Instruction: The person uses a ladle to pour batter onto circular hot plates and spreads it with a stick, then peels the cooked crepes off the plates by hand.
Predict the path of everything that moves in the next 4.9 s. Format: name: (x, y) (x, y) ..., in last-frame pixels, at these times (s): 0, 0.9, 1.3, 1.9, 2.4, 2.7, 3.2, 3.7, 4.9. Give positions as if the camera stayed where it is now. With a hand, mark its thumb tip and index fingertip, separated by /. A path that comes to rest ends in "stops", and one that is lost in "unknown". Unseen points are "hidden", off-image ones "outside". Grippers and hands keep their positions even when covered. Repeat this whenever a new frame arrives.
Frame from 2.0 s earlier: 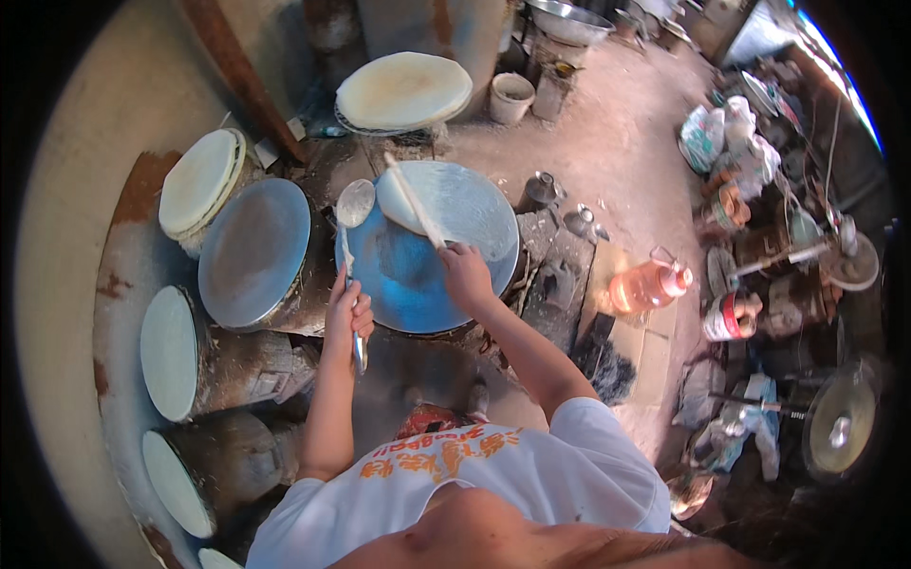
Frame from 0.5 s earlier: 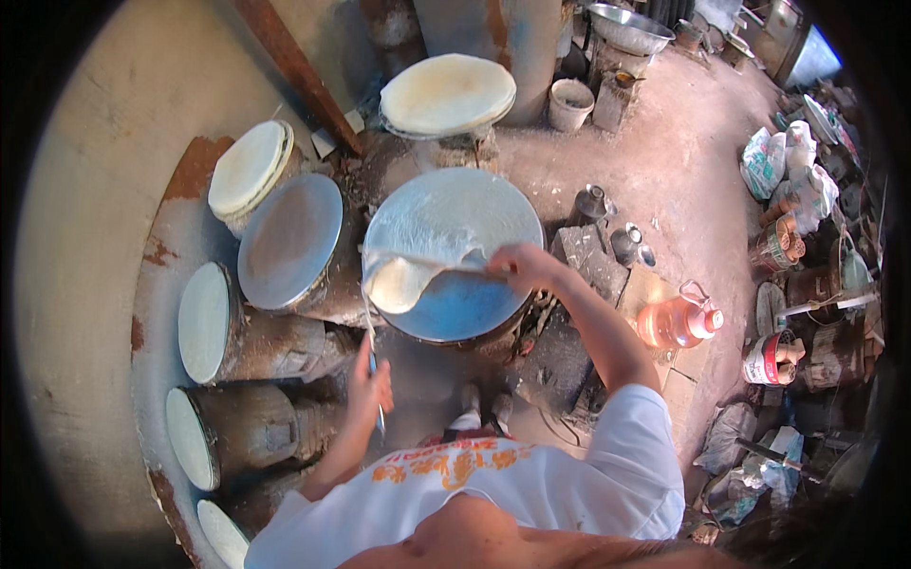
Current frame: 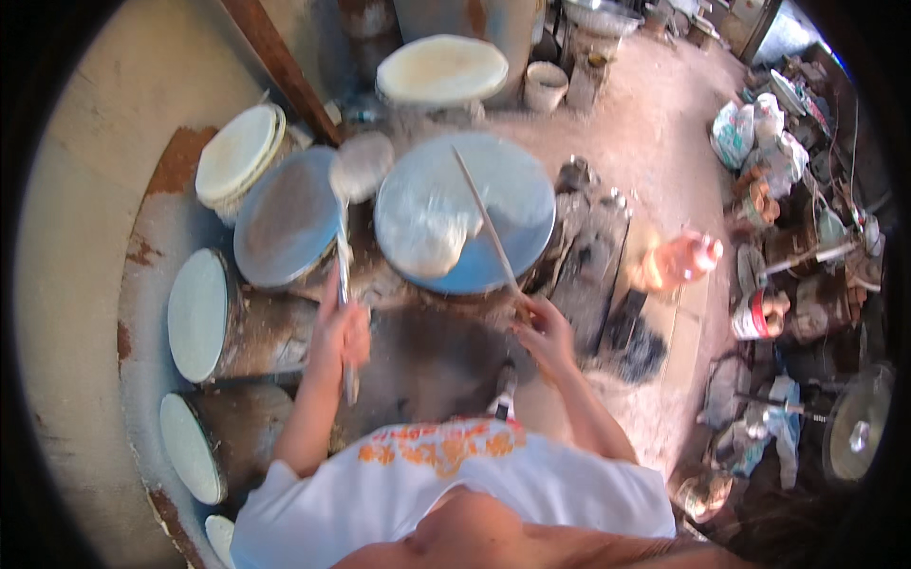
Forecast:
metal ladle: (343, 249) (190, 290) (321, 222) (442, 209) (438, 205) (413, 247) (292, 204) (277, 193) (222, 235)
long flat wooden spreader stick: (491, 235) (465, 290) (434, 287) (526, 254) (541, 280) (427, 218) (389, 222) (333, 196) (290, 187)
left hand: (357, 302)/(351, 269) (182, 373)/(176, 416) (311, 277)/(322, 240) (431, 227)/(443, 205) (435, 219)/(423, 223) (407, 244)/(392, 263) (286, 202)/(276, 218) (276, 194)/(278, 193) (220, 239)/(219, 256)
right hand: (510, 316)/(509, 296) (462, 342)/(465, 325) (487, 321)/(490, 303) (532, 311)/(536, 296) (501, 336)/(505, 324) (449, 302)/(455, 283) (396, 282)/(405, 259) (340, 253)/(340, 232) (324, 225)/(318, 215)

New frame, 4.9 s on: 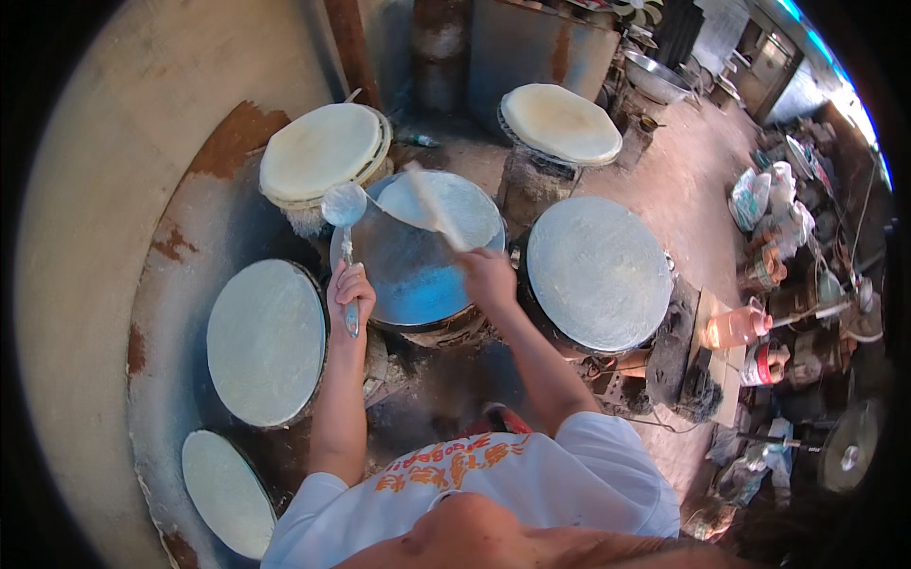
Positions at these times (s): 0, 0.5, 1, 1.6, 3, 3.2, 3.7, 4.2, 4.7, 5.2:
metal ladle: (347, 253) (353, 282) (358, 301) (418, 335) (285, 394) (272, 406) (324, 371) (419, 270) (450, 248) (417, 283)
long flat wooden spreader stick: (438, 216) (410, 241) (412, 250) (402, 253) (376, 323) (423, 324) (481, 312) (504, 256) (504, 245) (484, 298)
left hand: (343, 259)/(341, 280) (355, 303)/(358, 298) (384, 325)/(356, 310) (452, 385)/(423, 365) (322, 426)/(290, 393) (315, 443)/(277, 405) (363, 419)/(323, 380) (444, 317)/(411, 279) (467, 260)/(450, 240) (431, 281)/(425, 276)
right hand: (477, 269)/(469, 256) (459, 263)/(442, 252) (474, 248)/(461, 245) (465, 231)/(450, 228) (388, 348)/(388, 340) (428, 348)/(430, 335) (498, 343)/(491, 332) (532, 299)/(521, 292) (544, 289)/(538, 273) (511, 336)/(504, 326)

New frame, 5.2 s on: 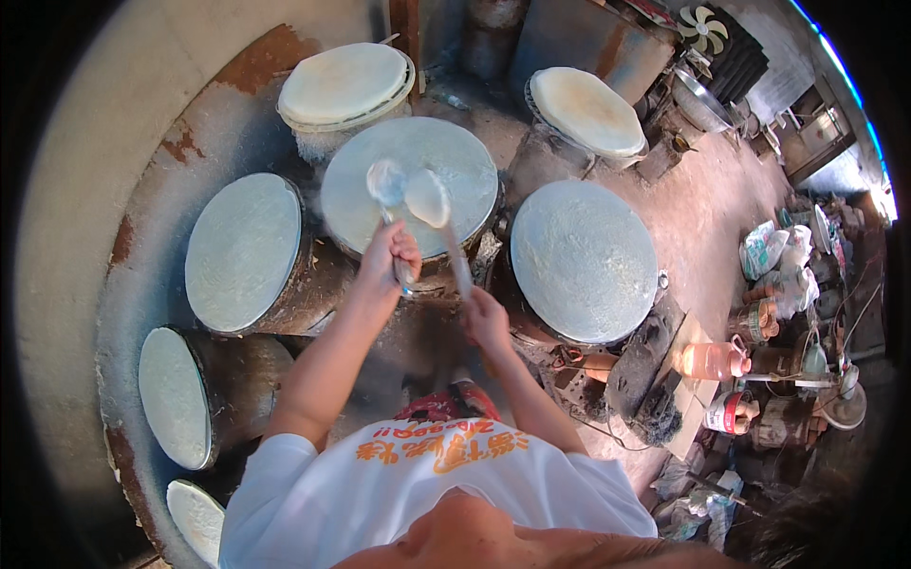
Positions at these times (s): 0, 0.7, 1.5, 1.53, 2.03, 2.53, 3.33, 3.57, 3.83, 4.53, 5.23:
metal ladle: (390, 223) (311, 401) outside stops
long flat wooden spreader stick: (455, 256) (398, 265) outside outside outside outside (169, 529) (165, 532) (187, 566) (117, 535) outside
thin round crepe: outside outside outside outside outside outside (213, 539) (205, 535) (211, 547) (149, 558) (259, 47)
thin round crepe: (196, 521) (196, 521) (196, 521) (196, 521) (196, 521) (196, 521) (175, 551) (171, 557) (168, 562) outside (298, 70)
left hand: (402, 223)/(399, 218) (337, 461)/(354, 485) outside outside outside outside (249, 535)/(235, 527) (227, 548)/(210, 552) outside outside (248, 81)/(250, 75)
right hand: (473, 300)/(469, 289) (459, 304)/(447, 294) outside outside outside outside (177, 499)/(171, 493) (168, 496)/(164, 492) (176, 527)/(172, 530) (146, 522)/(143, 514) (365, 30)/(375, 28)

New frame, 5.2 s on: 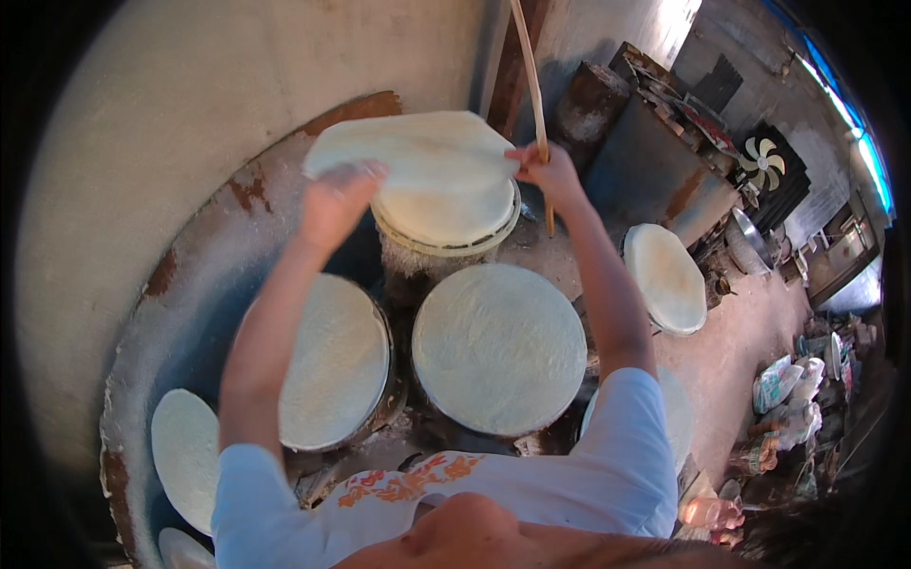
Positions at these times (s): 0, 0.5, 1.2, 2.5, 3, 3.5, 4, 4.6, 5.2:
long flat wooden spreader stick: (537, 107) (518, 175) (279, 567) outside hidden hidden hidden outside (206, 559)
thin round crepe: (413, 152) (443, 190) (435, 199) stops
left hand: (377, 183)/(381, 175) (345, 283)/(352, 267) outside outside unknown
right hand: (515, 158)/(526, 160) (498, 214)/(497, 213) (328, 560)/(331, 557) outside unknown

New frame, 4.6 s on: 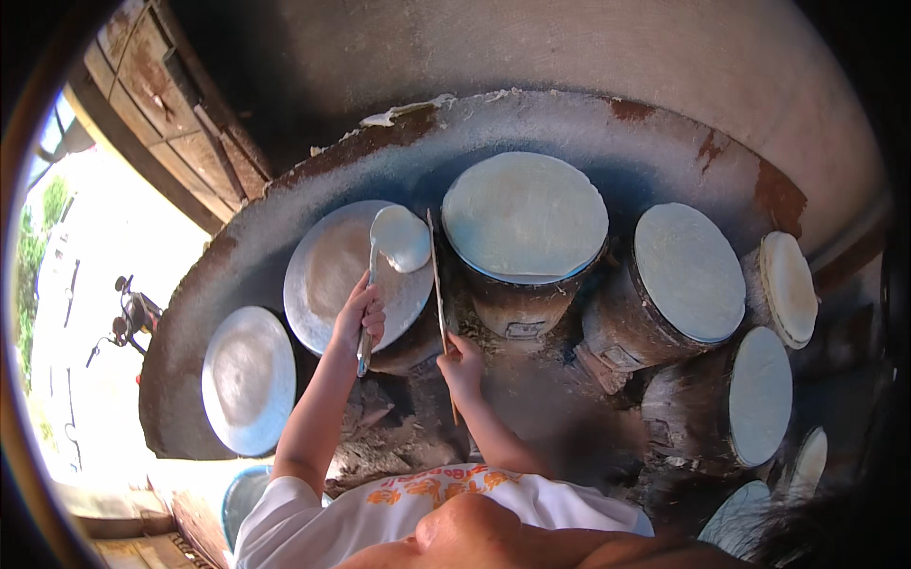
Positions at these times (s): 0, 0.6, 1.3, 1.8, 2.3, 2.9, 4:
metal ladle: (373, 277) (327, 264) (318, 274) (311, 294) (305, 310) (291, 326) (345, 352)
long flat wooden spreader stick: (440, 306) (429, 257) (420, 253) (379, 248) (382, 243) (343, 252) (366, 272)
left hand: (371, 289)/(375, 269) (338, 277)/(333, 256) (332, 292)/(323, 271) (323, 302)/(312, 289) (311, 326)/(303, 316) (305, 346)/(287, 338) (358, 367)/(337, 358)
right hand: (443, 352)/(448, 326) (448, 320)/(442, 301) (424, 305)/(424, 290) (405, 276)/(394, 265) (416, 249)/(407, 248) (388, 246)/(374, 248) (425, 253)/(404, 250)

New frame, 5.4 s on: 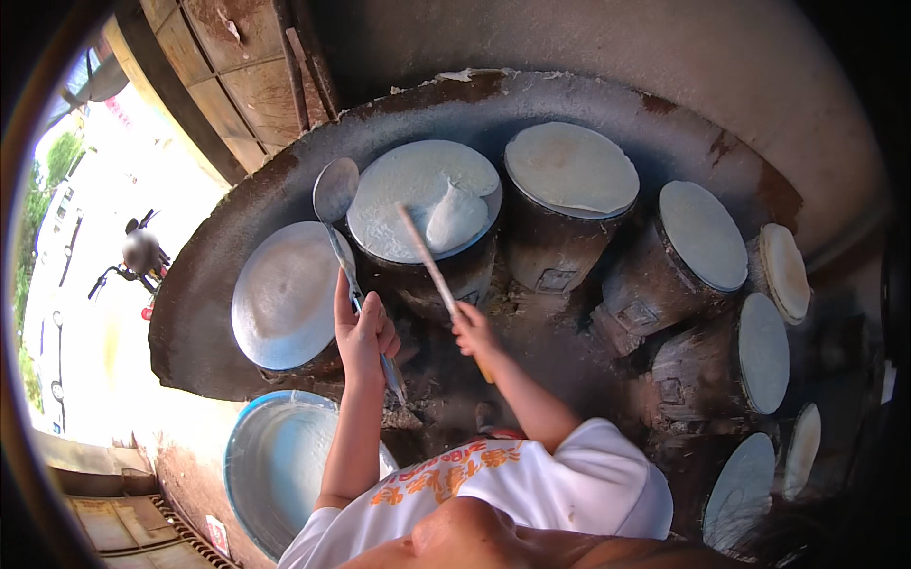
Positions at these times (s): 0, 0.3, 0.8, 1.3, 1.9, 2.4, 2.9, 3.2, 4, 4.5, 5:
metal ladle: (346, 270) (411, 237) (428, 196) (421, 198) (408, 244) (302, 255) (296, 263) (279, 270) (258, 318) (253, 336) (251, 357)
long flat wooden spreader stick: (438, 282) (480, 199) (521, 204) (492, 223) (484, 218) (434, 275) (344, 255) (340, 243) (305, 251) (300, 264) (272, 258)
left hand: (376, 296)/(347, 268) (438, 265)/(410, 238) (427, 216)/(424, 195) (420, 191)/(417, 198) (394, 243)/(390, 263) (295, 256)/(293, 273) (293, 266)/(293, 280) (285, 275)/(279, 266) (257, 319)/(260, 331) (258, 344)/(269, 356) (262, 366)/(251, 355)
right hand: (454, 317)/(450, 306) (496, 231)/(495, 224) (539, 251)/(537, 236) (534, 249)/(526, 237) (496, 261)/(497, 244) (457, 307)/(456, 289) (366, 303)/(360, 288) (371, 281)/(362, 272) (341, 273)/(330, 270) (332, 251)/(322, 254) (311, 251)/(298, 255)

